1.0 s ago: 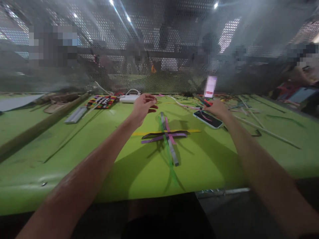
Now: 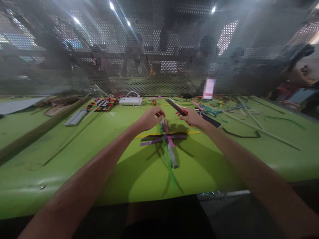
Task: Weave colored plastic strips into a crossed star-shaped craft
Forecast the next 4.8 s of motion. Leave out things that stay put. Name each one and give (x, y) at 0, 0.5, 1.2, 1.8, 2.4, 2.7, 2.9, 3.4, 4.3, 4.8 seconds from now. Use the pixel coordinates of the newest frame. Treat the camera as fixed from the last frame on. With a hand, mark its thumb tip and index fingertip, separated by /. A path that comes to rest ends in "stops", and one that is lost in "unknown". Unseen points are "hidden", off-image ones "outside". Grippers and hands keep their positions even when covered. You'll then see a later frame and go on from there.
orange and black utility knife: (181, 112) (180, 113) (184, 111) (183, 105) (175, 109) (173, 110) stops
left hand: (161, 116)/(164, 118) (162, 119)/(164, 120) (164, 118)/(167, 115) (167, 107)/(167, 108) (166, 101)/(161, 102) (158, 92)/(158, 99) (160, 95)/(161, 101) (162, 99)/(164, 103) (157, 99)/(159, 106) (160, 101)/(157, 109)
right hand: (178, 118)/(176, 115) (175, 120)/(175, 118) (176, 117)/(174, 115) (173, 113)/(174, 112) (171, 112)/(171, 114) (170, 114)/(170, 115) (171, 113)/(170, 114) (171, 113)/(173, 114) (169, 114)/(173, 113) (168, 115)/(171, 114)

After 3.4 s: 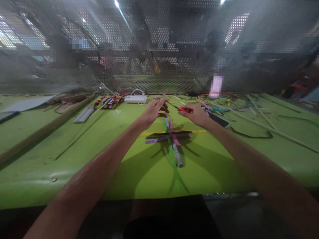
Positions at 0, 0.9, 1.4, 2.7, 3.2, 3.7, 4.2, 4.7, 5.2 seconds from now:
orange and black utility knife: (181, 110) (181, 109) (179, 110) (193, 106) (191, 124) (188, 132) (199, 122) (188, 135) (186, 136)
left hand: (167, 97)/(169, 101) (163, 97)/(164, 104) (165, 99)/(162, 107) (187, 117)/(171, 124) (172, 129)/(157, 140) (175, 126)/(152, 139) (178, 129)/(155, 138) (189, 133)/(180, 134) (178, 124)/(170, 130)
right hand: (176, 111)/(178, 112) (175, 112)/(178, 111) (173, 113)/(176, 112) (186, 99)/(187, 104) (187, 127)/(182, 125) (187, 134)/(178, 130) (191, 120)/(191, 130) (181, 132)/(184, 138) (176, 134)/(182, 137)

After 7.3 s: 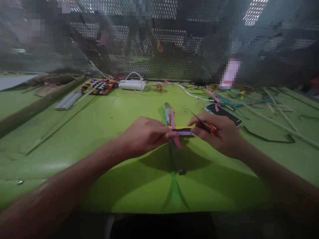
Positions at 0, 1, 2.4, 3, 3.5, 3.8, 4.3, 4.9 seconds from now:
orange and black utility knife: (207, 126) (197, 152) (195, 157) (194, 158) (194, 158) (201, 147) (205, 122) (212, 141)
left hand: (180, 133)/(167, 141) (186, 160)/(164, 166) (184, 157)/(166, 166) (184, 157)/(167, 165) (184, 158)/(167, 165) (184, 156)/(171, 162) (187, 150)/(179, 153) (175, 148)/(174, 151)
right hand: (190, 128)/(192, 129) (181, 140)/(187, 145) (180, 143)/(185, 149) (180, 142)/(187, 151) (180, 143)/(188, 152) (182, 138)/(192, 146) (184, 123)/(205, 128) (194, 126)/(191, 136)

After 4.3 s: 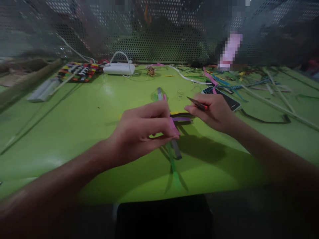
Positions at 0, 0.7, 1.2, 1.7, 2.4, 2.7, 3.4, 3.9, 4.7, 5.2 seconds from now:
orange and black utility knife: (202, 106) (210, 125) (207, 147) (206, 148) (203, 146) stops
left hand: (182, 137)/(174, 141) (168, 135)/(168, 139) (163, 129)/(158, 136) unknown
right hand: (179, 108)/(202, 113) (190, 109)/(186, 121) (177, 140)/(180, 140) (174, 144)/(185, 143) (175, 148)/(187, 146) (176, 147)/(188, 146) (176, 147)/(191, 147) (176, 147)/(192, 147) (175, 147)/(189, 148) (176, 149)/(189, 148)

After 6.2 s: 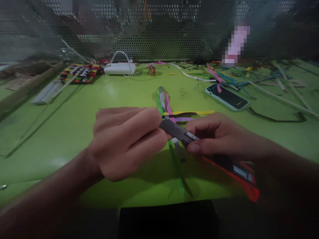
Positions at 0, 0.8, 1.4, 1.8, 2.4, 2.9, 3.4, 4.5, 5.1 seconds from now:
left hand: (164, 127)/(151, 143) (165, 128)/(153, 140) (166, 129)/(154, 140) (173, 131)/(159, 140) (165, 129)/(159, 142) (167, 126)/(157, 139) (167, 127)/(161, 138) (169, 127)/(159, 136) (165, 126)/(157, 138)
right hand: (179, 158)/(193, 151) (178, 157)/(191, 152) (177, 153)/(191, 151) (177, 151)/(193, 149) (175, 153)/(186, 152) (177, 146)/(192, 149) (175, 156)/(189, 152) (174, 156)/(187, 152) (174, 157)/(193, 154)

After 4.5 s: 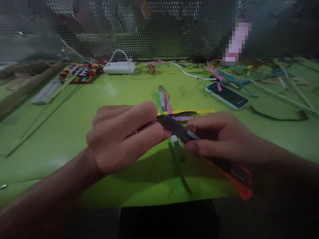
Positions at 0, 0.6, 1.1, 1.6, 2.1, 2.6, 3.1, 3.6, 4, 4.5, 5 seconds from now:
orange and black utility knife: (205, 151) (205, 152) (220, 117) (209, 128) (212, 124) (220, 117) (196, 140) (194, 142) (193, 141) (198, 137) (217, 133)
left hand: (169, 125)/(158, 135) (164, 125)/(156, 137) (175, 130)/(163, 139) (179, 126)/(161, 140) (179, 127)/(169, 137) (185, 136)/(167, 137) (187, 155)/(162, 156) (189, 155)/(162, 158) (189, 149)/(163, 158) (182, 139)/(163, 149) (178, 126)/(155, 136)
right hand: (173, 155)/(187, 151) (173, 156)/(193, 153) (175, 139)/(180, 130) (179, 135)/(177, 137) (181, 133)/(177, 135) (190, 119)/(192, 126) (167, 147)/(188, 146) (165, 145)/(189, 146) (170, 138)/(184, 144) (178, 128)/(192, 141) (188, 133)/(203, 144)

